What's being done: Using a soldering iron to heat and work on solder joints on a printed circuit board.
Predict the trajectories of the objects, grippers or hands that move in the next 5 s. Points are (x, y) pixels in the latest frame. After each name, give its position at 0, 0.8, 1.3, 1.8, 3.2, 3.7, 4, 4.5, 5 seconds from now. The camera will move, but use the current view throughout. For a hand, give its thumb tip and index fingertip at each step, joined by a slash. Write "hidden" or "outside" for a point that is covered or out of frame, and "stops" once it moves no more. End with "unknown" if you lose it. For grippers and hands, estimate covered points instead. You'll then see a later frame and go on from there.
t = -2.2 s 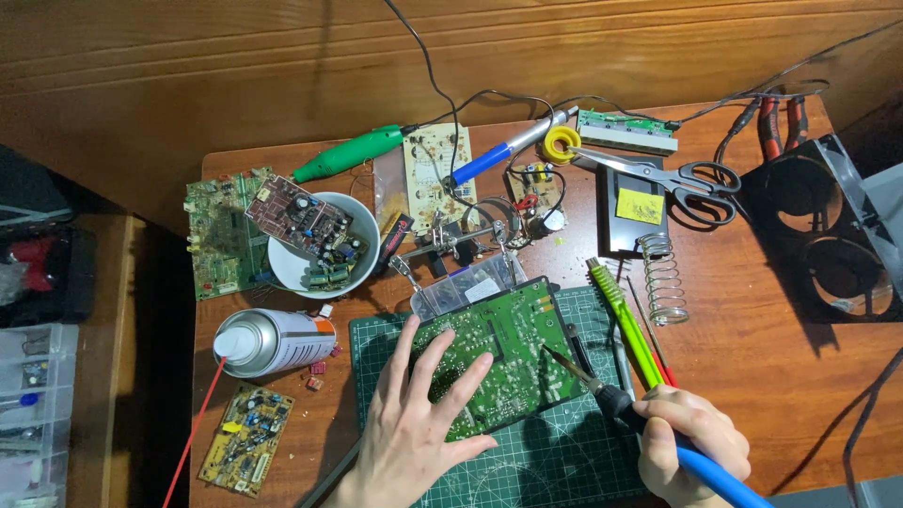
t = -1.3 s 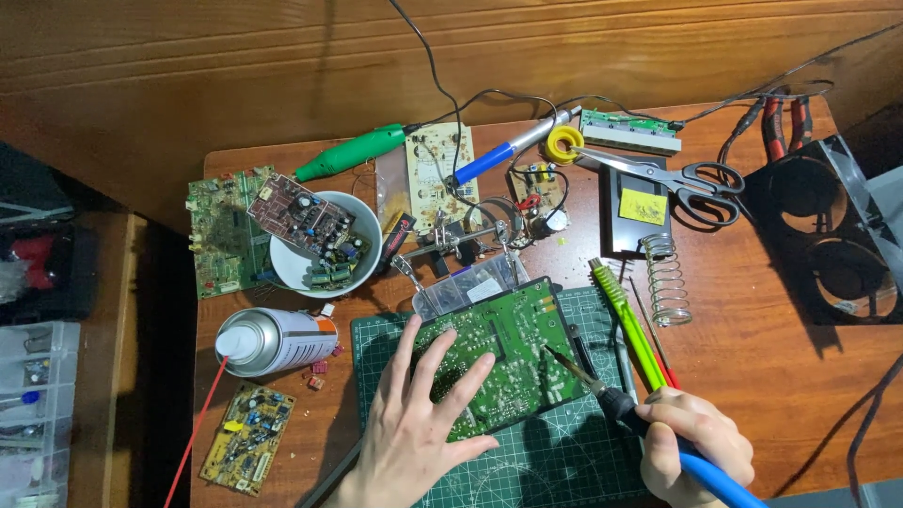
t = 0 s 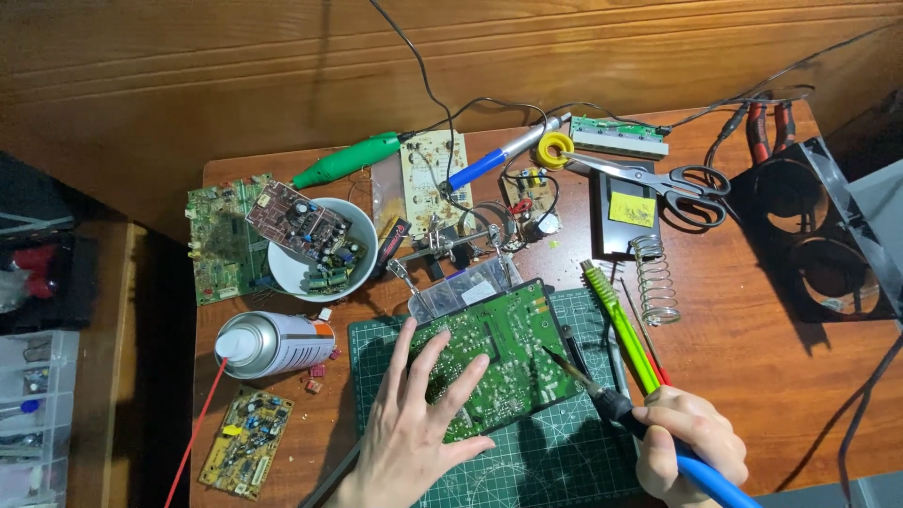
blue-handled soldering iron: (656, 439) (652, 417) (653, 417) (651, 418) (657, 422) (657, 428) (660, 426) (662, 441) (669, 479)
left hand: (493, 448)/(483, 356) (494, 450)/(487, 359) (494, 450)/(486, 359) (494, 449)/(488, 361) (492, 455)/(492, 370) (489, 453)/(503, 384) (489, 453)/(502, 383) (486, 442)/(485, 362) (487, 456)/(481, 369)
right hand: (659, 424)/(642, 414) (629, 399)/(626, 381) (630, 400)/(624, 379) (628, 403)/(626, 381) (639, 411)/(636, 385) (659, 425)/(649, 399) (666, 423)/(652, 398) (645, 438)/(641, 405) (652, 466)/(647, 437)

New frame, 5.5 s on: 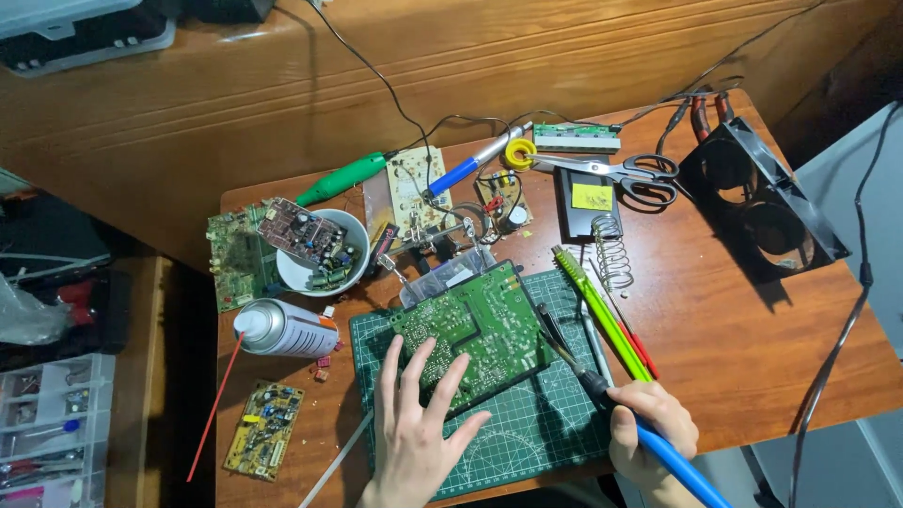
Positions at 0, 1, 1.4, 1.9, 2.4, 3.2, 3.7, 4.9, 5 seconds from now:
left hand: (490, 415)/(462, 357) (479, 398)/(456, 351) stops

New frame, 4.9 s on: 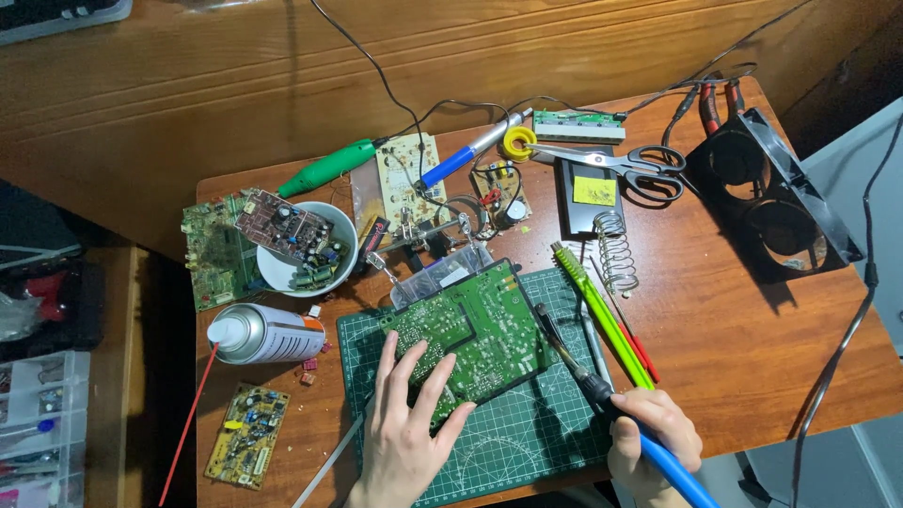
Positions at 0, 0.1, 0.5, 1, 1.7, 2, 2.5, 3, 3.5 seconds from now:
blue-handled soldering iron: (629, 425) (628, 425) (630, 426) (625, 424) (633, 428) (649, 436) (669, 478) (661, 413) (655, 317)
left hand: (473, 404)/(450, 358) (473, 405)/(451, 358) (473, 405)/(451, 358) (473, 405)/(451, 358) (472, 407)/(450, 358) (467, 419)/(451, 375) (478, 445)/(465, 441) (491, 429)/(479, 420) (445, 415)/(432, 394)
right hand: (625, 419)/(617, 399) (623, 418)/(616, 400) (625, 419)/(616, 399) (618, 416)/(610, 399) (632, 422)/(624, 401) (639, 422)/(628, 403) (647, 465)/(646, 436) (633, 397)/(659, 379) (637, 316)/(658, 289)

